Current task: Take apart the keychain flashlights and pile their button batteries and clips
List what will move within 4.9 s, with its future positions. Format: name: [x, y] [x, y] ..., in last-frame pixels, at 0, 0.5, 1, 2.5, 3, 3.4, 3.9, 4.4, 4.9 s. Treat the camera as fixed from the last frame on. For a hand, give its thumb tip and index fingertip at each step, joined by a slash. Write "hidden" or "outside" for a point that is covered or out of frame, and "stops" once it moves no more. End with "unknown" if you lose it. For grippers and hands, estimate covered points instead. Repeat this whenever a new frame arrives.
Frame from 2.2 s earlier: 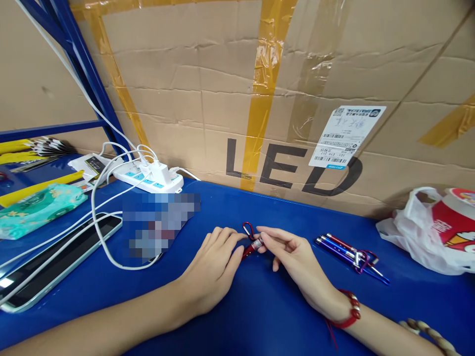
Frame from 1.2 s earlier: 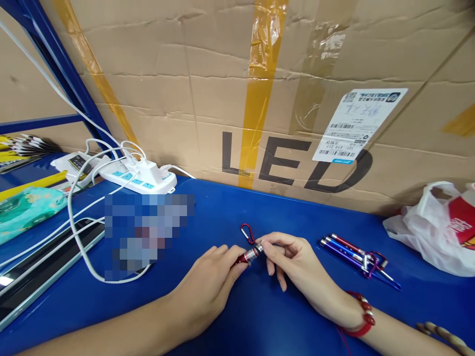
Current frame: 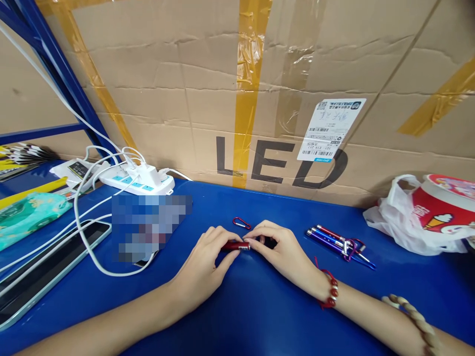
red keychain flashlight: [236, 245] [233, 243] [237, 248] [258, 210] [258, 222] [270, 221] [280, 216] stops
purple keychain flashlight: [328, 238] [328, 238] [328, 238] [328, 238] [328, 238] hidden hidden hidden [279, 269]
purple carabiner clip: [348, 249] [348, 249] [348, 249] [348, 249] [348, 249] hidden hidden hidden [318, 287]
left hand: [237, 249]/[243, 247] [238, 245]/[242, 243] [238, 250]/[246, 249] [234, 244]/[241, 235] [233, 251]/[242, 249] [235, 251]/[242, 252] [236, 249]/[240, 251] [236, 251]/[244, 252] [244, 271]/[249, 264]
right hand: [247, 238]/[242, 241] [249, 236]/[241, 235] [254, 229]/[246, 229] [268, 208]/[264, 206] [265, 224]/[265, 226] [285, 226]/[280, 227] [296, 229]/[291, 222] [325, 243]/[317, 236] [280, 278]/[276, 270]

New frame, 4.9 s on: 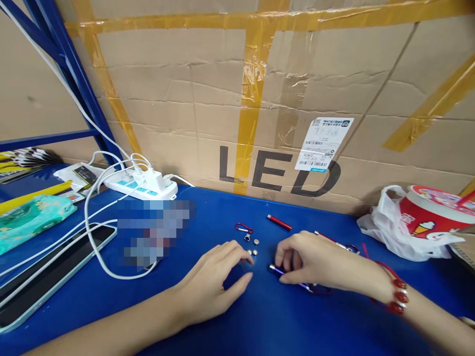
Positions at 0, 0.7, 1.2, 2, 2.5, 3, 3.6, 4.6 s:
purple keychain flashlight: [281, 272] [240, 253] [235, 253] [240, 250] [230, 269] [238, 246] [226, 261] [226, 260]
purple carabiner clip: [318, 289] [263, 246] [252, 249] [248, 248] [251, 252] [252, 247] [251, 259] [250, 261]
left hand: [247, 273]/[252, 267] [233, 257]/[241, 252] [237, 252]/[237, 255] [239, 248]/[243, 255] [247, 259]/[248, 266] [240, 247]/[238, 252] [242, 250]/[237, 264] [239, 247]/[231, 269]
right hand: [282, 281]/[278, 273] [267, 254]/[265, 245] [254, 254]/[250, 244] [252, 249]/[244, 251] [253, 249]/[249, 248] [251, 250]/[252, 248] [245, 263]/[241, 254] [244, 266]/[236, 256]

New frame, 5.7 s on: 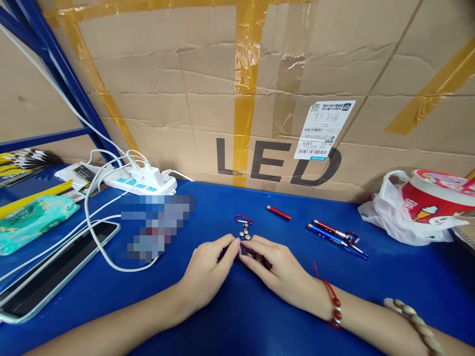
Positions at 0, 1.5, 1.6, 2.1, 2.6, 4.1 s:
left hand: [239, 240]/[231, 262] [237, 240]/[230, 262] [238, 242]/[230, 264] [239, 242]/[226, 263] [245, 249]/[248, 256] [246, 246]/[245, 253]
right hand: [241, 255]/[241, 260] [244, 257]/[241, 262] [244, 259]/[240, 262] [245, 259]/[247, 269] [249, 258]/[236, 245] [252, 249]/[238, 248]

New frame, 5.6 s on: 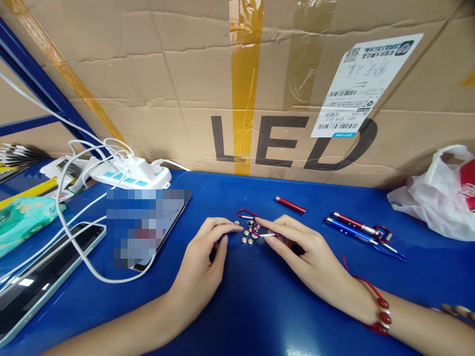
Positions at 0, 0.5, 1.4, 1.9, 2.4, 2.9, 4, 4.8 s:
purple keychain flashlight: hidden [230, 244] [240, 235] [241, 234] [242, 235] [241, 233] [249, 240] [248, 239]
purple carabiner clip: [263, 232] [257, 244] [254, 257] [254, 252] [254, 260] [254, 254] [258, 247] [269, 208]
left hand: [228, 236]/[245, 232] [244, 246]/[250, 240] [245, 252]/[243, 259] [246, 250]/[250, 257] [254, 259]/[250, 264] [256, 262]/[252, 264] [259, 260]/[261, 274] [254, 254]/[263, 258]
right hand: [266, 238]/[251, 220] [264, 251]/[245, 234] [266, 261]/[245, 248] [262, 259]/[242, 240] [262, 271]/[252, 265] [263, 258]/[258, 264] [276, 269]/[260, 249] [276, 216]/[272, 209]

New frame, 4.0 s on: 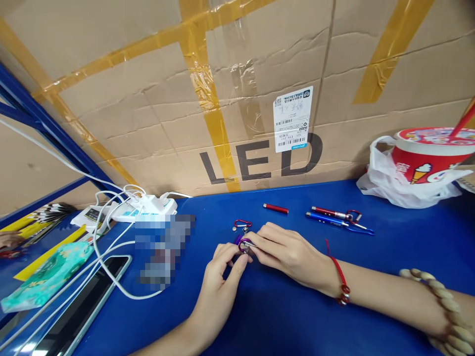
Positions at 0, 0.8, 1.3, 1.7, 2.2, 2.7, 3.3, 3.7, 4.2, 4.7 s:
purple keychain flashlight: [238, 239] [237, 238] [233, 239] [232, 238] [230, 250] [231, 242] [259, 227] [262, 201] [272, 206] [266, 209]
purple carabiner clip: [246, 244] [258, 215] [248, 220] stops
left hand: [247, 252]/[252, 264] [242, 249]/[250, 251] [254, 261]/[260, 256] [245, 253]/[255, 261] [238, 251]/[236, 240] [234, 244]/[235, 238] [241, 252]/[241, 243] [237, 251]/[243, 248] stops
right hand: [253, 252]/[245, 243] [262, 219]/[260, 215] [255, 224]/[244, 215] [247, 255]/[238, 252] [256, 230]/[252, 231] [252, 243]/[244, 230] [260, 229]/[265, 226] [265, 201]/[263, 196] [273, 212]/[268, 208] [277, 220]/[278, 218]

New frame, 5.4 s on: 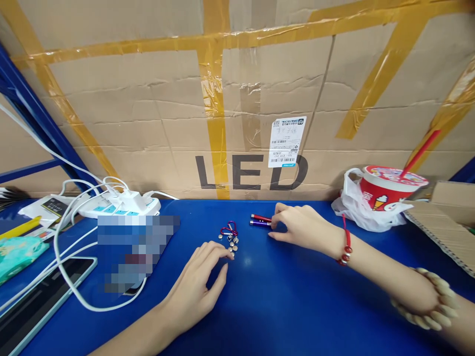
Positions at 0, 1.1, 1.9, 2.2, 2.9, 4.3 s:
blue keychain flashlight: hidden hidden [296, 238] [276, 250] [225, 271] [225, 259]
left hand: [223, 264]/[233, 261] [223, 265]/[233, 267] [223, 265]/[233, 268] [225, 266]/[233, 267] [236, 278]/[214, 290] [234, 276]/[242, 261]
right hand: [272, 233]/[275, 229] [266, 223]/[264, 218] [310, 238]/[306, 239] [286, 257]/[285, 252] [234, 282]/[228, 273] [242, 251]/[240, 251]

